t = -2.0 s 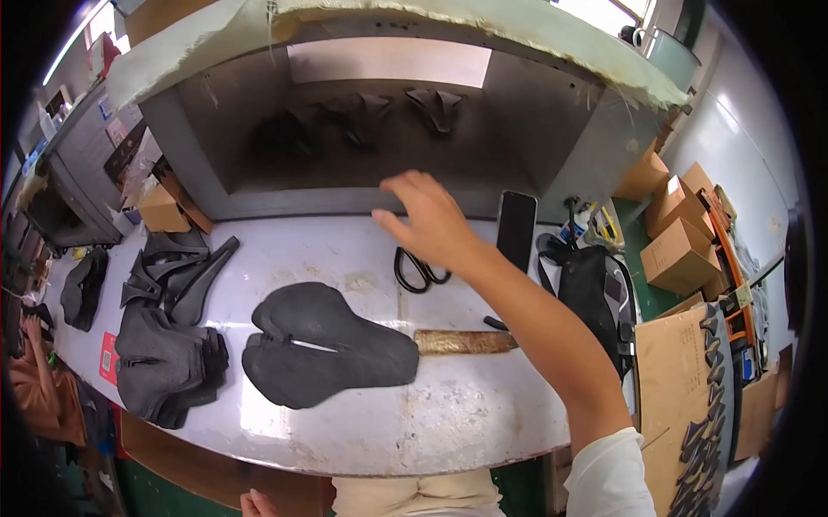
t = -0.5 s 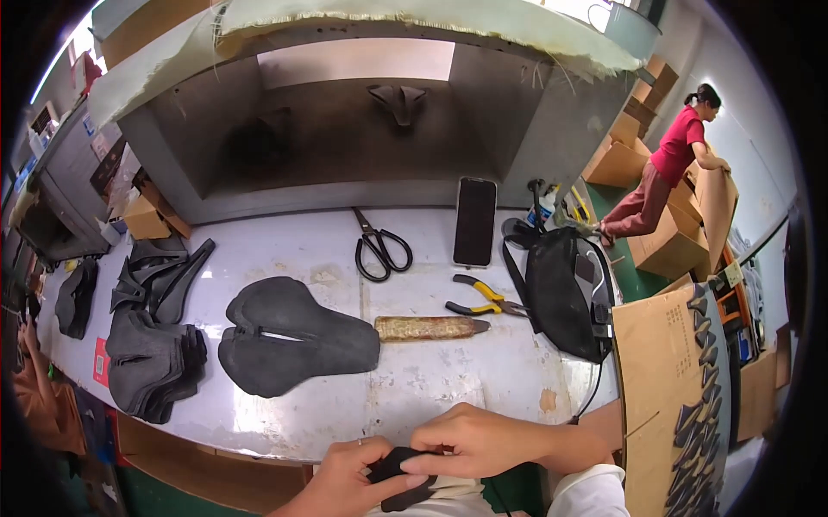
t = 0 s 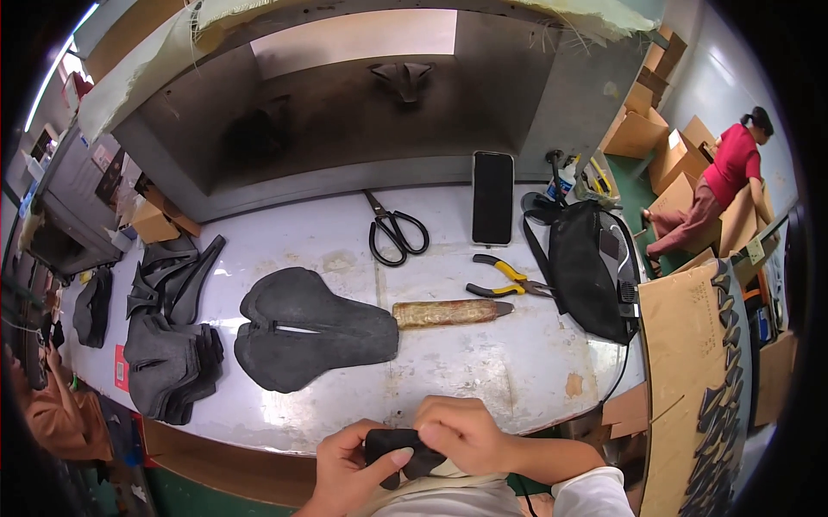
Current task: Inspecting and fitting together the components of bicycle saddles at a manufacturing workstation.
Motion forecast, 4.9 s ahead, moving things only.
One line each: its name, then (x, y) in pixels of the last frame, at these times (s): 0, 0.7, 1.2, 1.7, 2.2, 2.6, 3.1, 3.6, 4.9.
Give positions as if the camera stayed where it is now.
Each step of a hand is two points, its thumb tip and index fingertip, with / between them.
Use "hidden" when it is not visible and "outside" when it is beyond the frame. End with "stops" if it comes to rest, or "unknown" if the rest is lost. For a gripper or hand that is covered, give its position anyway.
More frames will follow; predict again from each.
black split saddle shell: (400, 454) (413, 468) (395, 463) (387, 454) (410, 465) (409, 468) (392, 456) (392, 472) (364, 431)
left hand: (410, 455)/(403, 444) (382, 443)/(385, 428) (373, 432)/(371, 420) (350, 423)/(347, 413) (372, 440)/(372, 426) (369, 438)/(366, 427) (356, 439)/(371, 427) (387, 436)/(386, 442) (382, 431)/(366, 419)
right hand: (415, 429)/(419, 438) (400, 438)/(414, 447) (401, 470)/(411, 477) (423, 499)/(446, 489) (406, 489)/(421, 484) (390, 477)/(403, 478) (399, 450)/(392, 436) (416, 450)/(401, 439) (406, 452)/(380, 414)

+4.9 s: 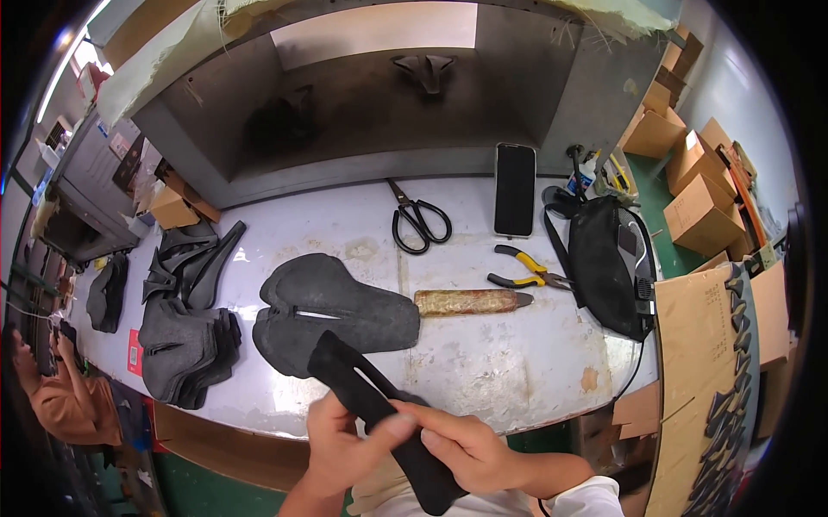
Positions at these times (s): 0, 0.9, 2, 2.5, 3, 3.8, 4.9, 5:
black split saddle shell: (386, 416) (353, 388) (385, 456) (384, 462) (397, 447) (426, 431) (467, 415) (467, 417)
left hand: (404, 416)/(388, 404) (421, 445)/(406, 418) (427, 474)/(421, 454) (410, 442)/(420, 430) (402, 419)/(417, 416) (362, 412)/(383, 398) (422, 427)/(408, 436) (420, 427)/(408, 438)
right hand: (426, 439)/(402, 400) (449, 408)/(460, 372) (429, 424)/(439, 446) (434, 413)/(437, 432) (438, 414)/(440, 437) (496, 390)/(490, 411) (427, 455)/(437, 406) (428, 457)/(438, 412)

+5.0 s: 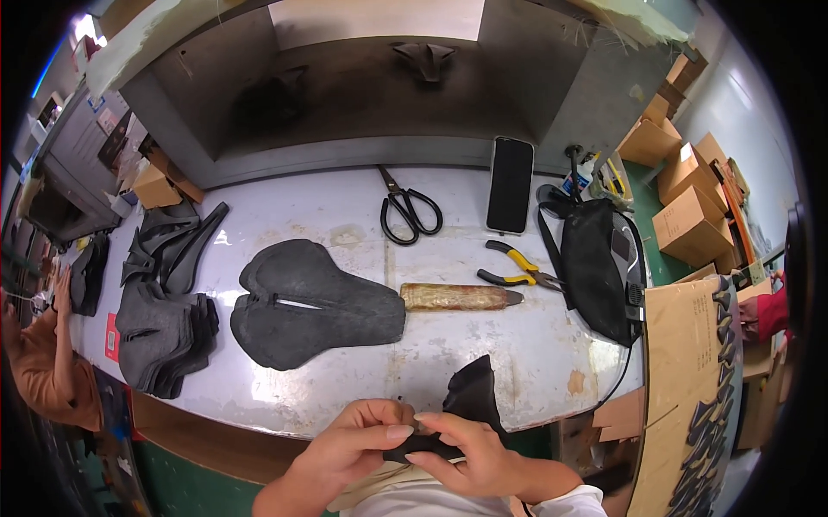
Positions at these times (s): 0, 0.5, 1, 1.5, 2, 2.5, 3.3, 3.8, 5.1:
black split saddle shell: (453, 419) (450, 421) (427, 447) (431, 432) (434, 411) (437, 399) (387, 355) (301, 380) hidden
black split saddle shell: (273, 98) (273, 98) (273, 98) (273, 98) (273, 98) (273, 98) (273, 98) (273, 98) (273, 130)
left hand: (403, 428)/(391, 440) (398, 425)/(399, 431) (398, 430)/(396, 445) (397, 412)/(397, 435) (373, 380)/(416, 413) (439, 414)/(438, 394) (322, 400)/(368, 437) (336, 418)/(356, 417) (298, 164)/(289, 152)
right hand: (412, 459)/(423, 413) (426, 448)/(429, 413) (435, 434)/(441, 374) (434, 436)/(452, 353) (453, 397)/(476, 336) (457, 377)/(463, 329) (443, 446)/(425, 388) (398, 471)/(379, 436) (445, 411)/(445, 394)

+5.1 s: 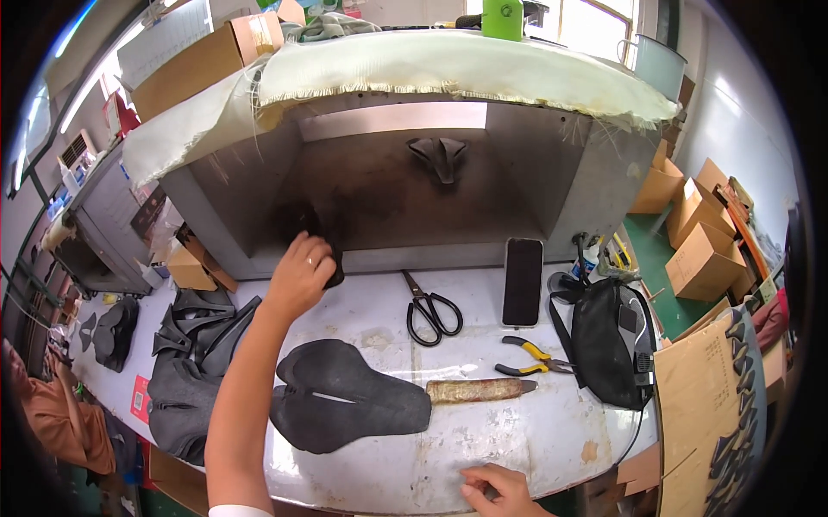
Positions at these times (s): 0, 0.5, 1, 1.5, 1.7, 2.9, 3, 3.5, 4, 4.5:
black split saddle shell: (310, 238) outside outside outside outside outside outside (412, 513) (439, 515) outside
left hand: (333, 272)/(326, 260) (380, 499)/(361, 480) outside (430, 513)/(428, 501) (430, 514)/(430, 502) (408, 490)/(407, 479) (404, 487)/(403, 478) (363, 475)/(367, 467) (416, 500)/(418, 488) (433, 502)/(428, 510)
right hand: (468, 487)/(468, 473) (476, 494)/(477, 479) outside (452, 496)/(455, 502) (446, 498)/(449, 505) outside outside outside (434, 516)/(435, 503) outside/(437, 513)

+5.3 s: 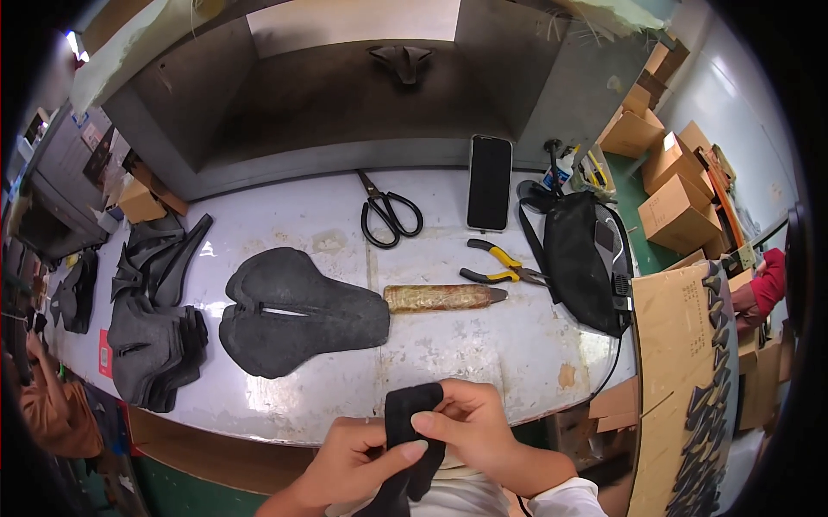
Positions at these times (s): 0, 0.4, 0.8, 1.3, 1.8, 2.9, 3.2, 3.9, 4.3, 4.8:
black split saddle shell: (409, 446) (375, 400) (379, 404) (349, 393) (346, 419) (360, 465) (358, 448) (369, 429) (418, 438) (429, 410)
left hand: (408, 443)/(410, 447) (411, 437)/(386, 416) (401, 435)/(405, 418) (414, 450)/(411, 452) (363, 430)/(367, 407) (387, 457)/(384, 436) (386, 437)/(397, 421) (373, 403)/(396, 411) (319, 416)/(356, 410) (390, 422)/(389, 418)
right hand: (422, 413)/(416, 391) (412, 437)/(392, 394) (422, 430)/(395, 398) (420, 406)/(409, 369) (407, 430)/(409, 393) (420, 412)/(418, 432) (425, 415)/(425, 436) (434, 414)/(422, 434) (479, 417)/(473, 427) (416, 455)/(420, 406)

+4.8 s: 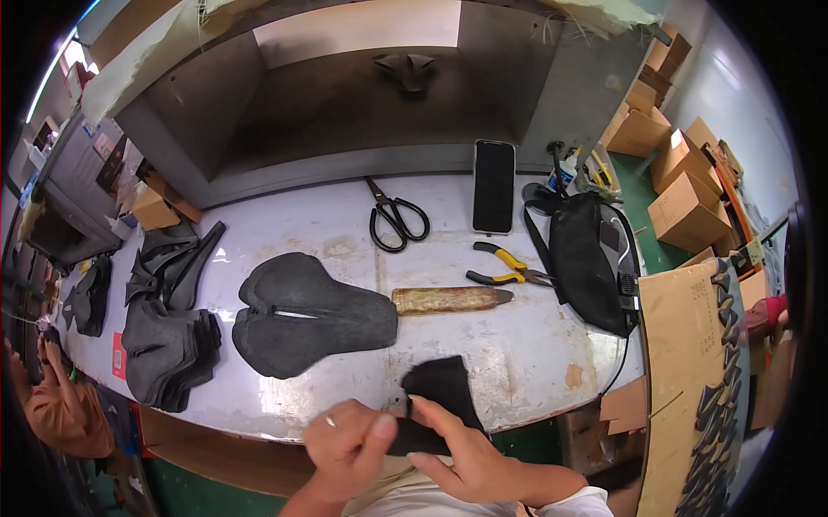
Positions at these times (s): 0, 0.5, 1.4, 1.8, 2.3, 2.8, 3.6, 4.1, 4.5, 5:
black split saddle shell: (433, 408) (448, 422) (412, 469) (420, 452) (429, 426) (431, 408) (257, 486) hidden hidden hidden
left hand: (396, 420)/(395, 416) (414, 432)/(403, 441) (389, 437)/(396, 444) (393, 425)/(399, 440) (400, 409)/(408, 431) (454, 454)/(448, 399) (300, 508)/outside (307, 484)/(312, 489) (420, 439)/(413, 428) (413, 417)/(409, 409)
right hand: (420, 453)/(424, 404) (423, 457)/(433, 420) (421, 451)/(407, 401) (429, 439)/(432, 378) (436, 425)/(450, 358) (452, 400)/(465, 341) (403, 506)/(354, 420) (466, 471)/(443, 426) (667, 420)/(669, 407) (714, 417)/(706, 424)

